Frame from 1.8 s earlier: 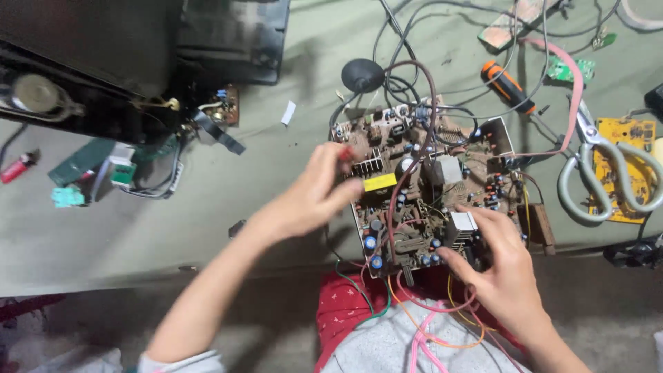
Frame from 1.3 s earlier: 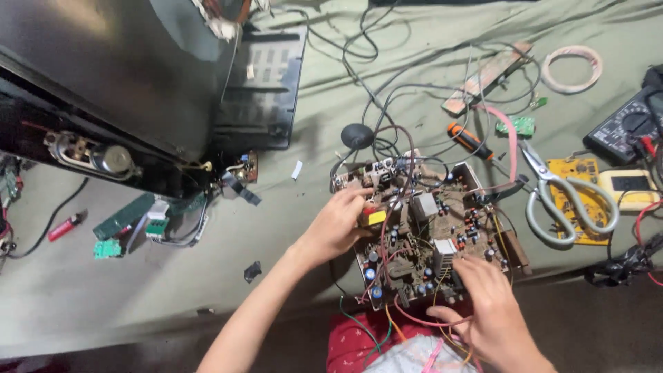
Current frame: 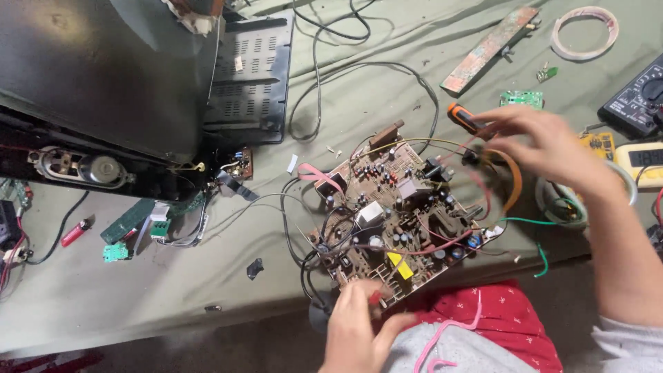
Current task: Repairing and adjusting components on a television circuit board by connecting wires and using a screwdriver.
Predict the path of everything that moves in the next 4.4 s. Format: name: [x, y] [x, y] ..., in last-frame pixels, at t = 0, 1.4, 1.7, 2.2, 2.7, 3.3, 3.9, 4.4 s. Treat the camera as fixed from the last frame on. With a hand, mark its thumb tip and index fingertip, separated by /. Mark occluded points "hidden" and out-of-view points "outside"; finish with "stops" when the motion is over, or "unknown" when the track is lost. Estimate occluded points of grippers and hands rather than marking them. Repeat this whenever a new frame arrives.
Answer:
brown television circuit board with wires: [392, 219] [386, 208] stops
red-handled screwdriver: [374, 298] [454, 167] [471, 186] [473, 196] [469, 203] [455, 205] stops
left hand: [410, 316]/[385, 298] [441, 312]/[443, 280] [401, 258]/[401, 225] [404, 191]/[402, 171] [406, 189]/[395, 173] [405, 187]/[390, 176] [409, 194]/[390, 184] [405, 190]/[389, 185]
right hand: [498, 149]/[481, 125] [458, 187]/[451, 173] [473, 196]/[468, 185] [470, 204]/[466, 200] [478, 209]/[471, 208] [460, 213]/[453, 203] [459, 213]/[454, 205] [455, 212]/[451, 208]

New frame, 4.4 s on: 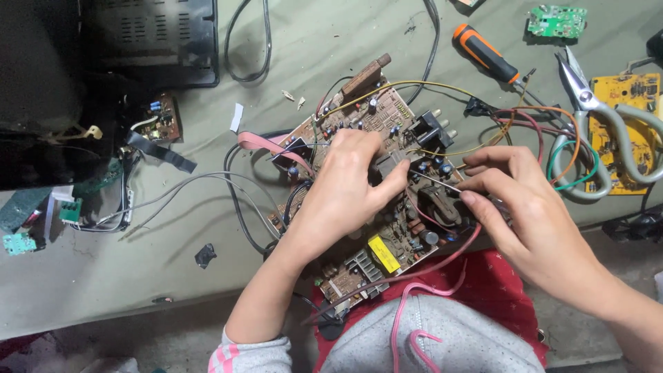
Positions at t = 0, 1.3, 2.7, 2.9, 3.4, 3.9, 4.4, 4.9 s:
brown television circuit board with wires: [369, 194] [370, 207] [384, 202] stops
red-handled screwdriver: [464, 193] [429, 293] [436, 236] [432, 237] [437, 236] stops
right hand: [470, 202]/[463, 193] [438, 310]/[421, 311] [445, 256]/[421, 257] [443, 256]/[419, 257] [448, 254]/[423, 257] [446, 254]/[420, 257] [446, 254]/[422, 258] [441, 260]/[419, 249]

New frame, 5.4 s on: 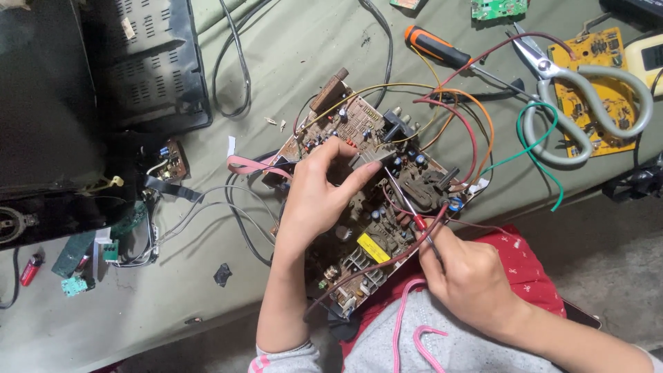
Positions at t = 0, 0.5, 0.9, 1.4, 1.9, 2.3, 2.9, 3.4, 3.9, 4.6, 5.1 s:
brown television circuit board with wires: [357, 195] [357, 194] [357, 194] [356, 194] [357, 194] [356, 194] [355, 199] [357, 205] [358, 208] [356, 205] [358, 201]
left hand: [375, 169]/[354, 162] [369, 168]/[353, 156] [366, 169]/[353, 156] [365, 170]/[352, 157] [366, 170]/[353, 157] [366, 171]/[351, 158] [368, 170]/[347, 160] [373, 170]/[353, 165] [368, 170]/[343, 151] [421, 287]/[418, 261] [365, 176]/[363, 139]
right hand: [428, 247]/[424, 223] [428, 236]/[426, 218] [430, 240]/[427, 223] [427, 244]/[425, 231] [429, 244]/[426, 232] [424, 233]/[432, 219] [423, 229]/[426, 223] [425, 221]/[422, 237] [417, 202]/[423, 234] [428, 228]/[424, 238] [430, 215]/[424, 237]

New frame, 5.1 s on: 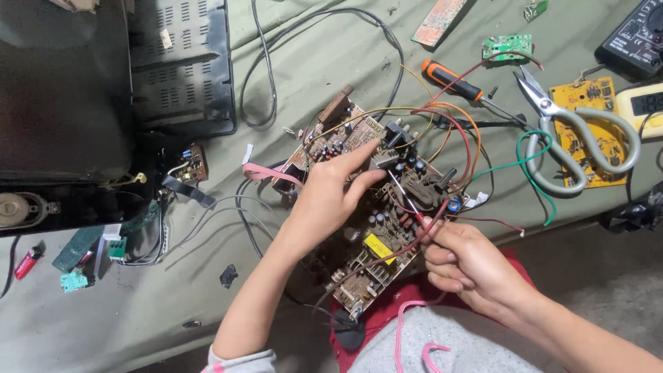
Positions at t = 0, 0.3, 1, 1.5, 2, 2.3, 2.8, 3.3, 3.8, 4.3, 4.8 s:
red-handled screwdriver: [422, 220] [417, 221] [424, 216] [422, 213] [423, 212] [420, 213] [418, 214] [414, 209] [410, 202] [495, 264] [509, 142]
left hand: [375, 178]/[373, 146] [373, 178]/[375, 151] [375, 175]/[375, 150] [373, 173]/[371, 149] [375, 173]/[376, 150] [375, 173]/[376, 151] [374, 173]/[374, 151] [373, 175]/[374, 151] [376, 175]/[374, 151] [367, 175]/[371, 153] [365, 181]/[367, 159]
right hand: [430, 222]/[425, 242] [428, 223]/[418, 242] [436, 226]/[439, 227] [426, 228]/[426, 221] [422, 213]/[422, 238] [421, 203]/[421, 233] [418, 213]/[418, 237] [410, 208]/[433, 224] [408, 206]/[426, 230] [512, 274]/[485, 273] [539, 121]/[524, 128]

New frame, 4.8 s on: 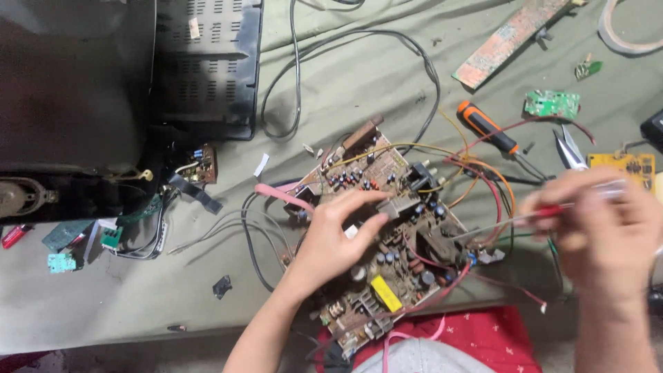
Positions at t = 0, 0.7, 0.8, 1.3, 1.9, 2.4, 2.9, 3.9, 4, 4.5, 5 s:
brown television circuit board with wires: [381, 240] [372, 225] [372, 224] [372, 226] [372, 228] [370, 226] [375, 237] [374, 247] [374, 246] [372, 246] [372, 241]
red-handled screwdriver: [541, 213] [484, 210] [472, 209] [468, 212] [465, 216] [466, 220] [474, 210] [407, 202] [404, 203] [418, 188] [467, 194]
left hand: [382, 221]/[387, 198] [380, 222]/[385, 192] [381, 221]/[385, 193] [378, 226]/[394, 195] [365, 224]/[393, 197] [359, 222]/[390, 192] [393, 323]/[386, 246] [368, 247]/[349, 223] [365, 245]/[348, 224] [360, 248]/[347, 227] [397, 216]/[394, 197]
right hand: [579, 201]/[560, 203] [476, 216]/[472, 207] [464, 214]/[466, 208] [460, 211]/[461, 214] [462, 220]/[458, 219] [468, 221]/[460, 223] [464, 215]/[461, 209] [397, 218]/[400, 204] [395, 228]/[396, 202] [407, 205]/[406, 200] [489, 215]/[470, 192]

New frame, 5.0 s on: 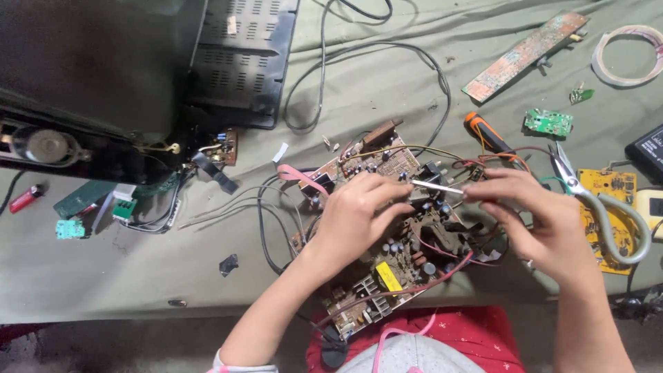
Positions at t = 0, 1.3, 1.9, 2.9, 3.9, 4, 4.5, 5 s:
red-handled screwdriver: [470, 193] [479, 209] [487, 211] [451, 180] [454, 183] [454, 183] [448, 183] [522, 239]
left hand: [406, 207]/[405, 190] [394, 213]/[391, 189] [394, 215]/[388, 194] [404, 202]/[372, 201] [404, 201]/[384, 195] [403, 200]/[384, 195] [400, 198]/[381, 196] [379, 209]/[380, 199]
right hand: [488, 213]/[474, 191] [490, 219]/[477, 211] [496, 218]/[482, 208] [462, 182]/[456, 172] [436, 176]/[430, 167] [437, 178]/[429, 168] [435, 180]/[426, 170] [528, 252]/[515, 225]

